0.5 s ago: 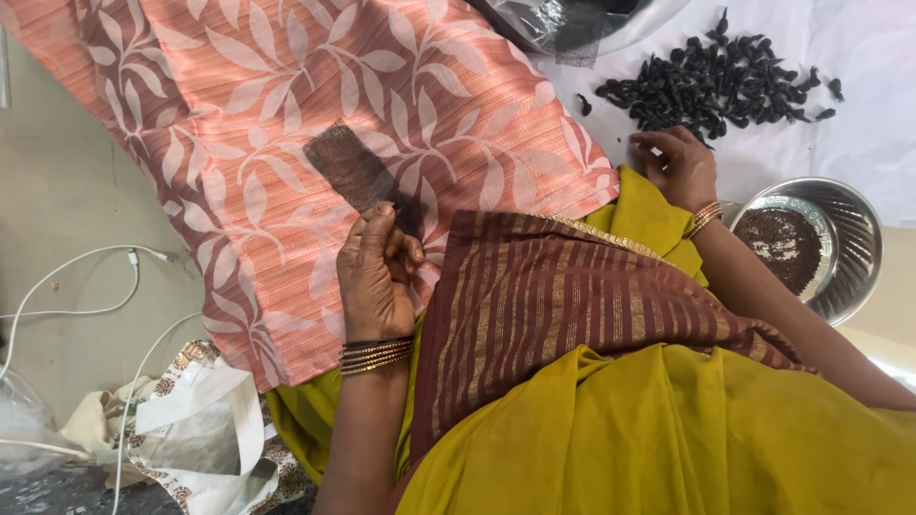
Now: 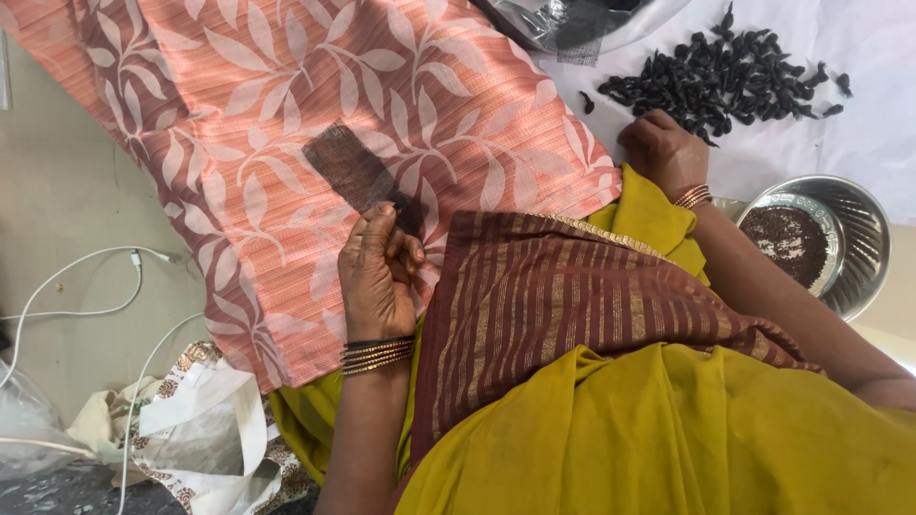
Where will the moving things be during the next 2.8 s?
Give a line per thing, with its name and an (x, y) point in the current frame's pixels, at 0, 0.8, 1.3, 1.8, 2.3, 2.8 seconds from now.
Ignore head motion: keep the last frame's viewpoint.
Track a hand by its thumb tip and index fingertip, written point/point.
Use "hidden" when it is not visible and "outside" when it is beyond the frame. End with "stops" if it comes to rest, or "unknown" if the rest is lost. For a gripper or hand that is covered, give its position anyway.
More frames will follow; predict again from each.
right hand: (630, 141)/(627, 139) (645, 129)/(648, 121) (823, 252)/(833, 248) (638, 143)/(635, 138) (624, 140)/(630, 142) (676, 149)/(681, 144)

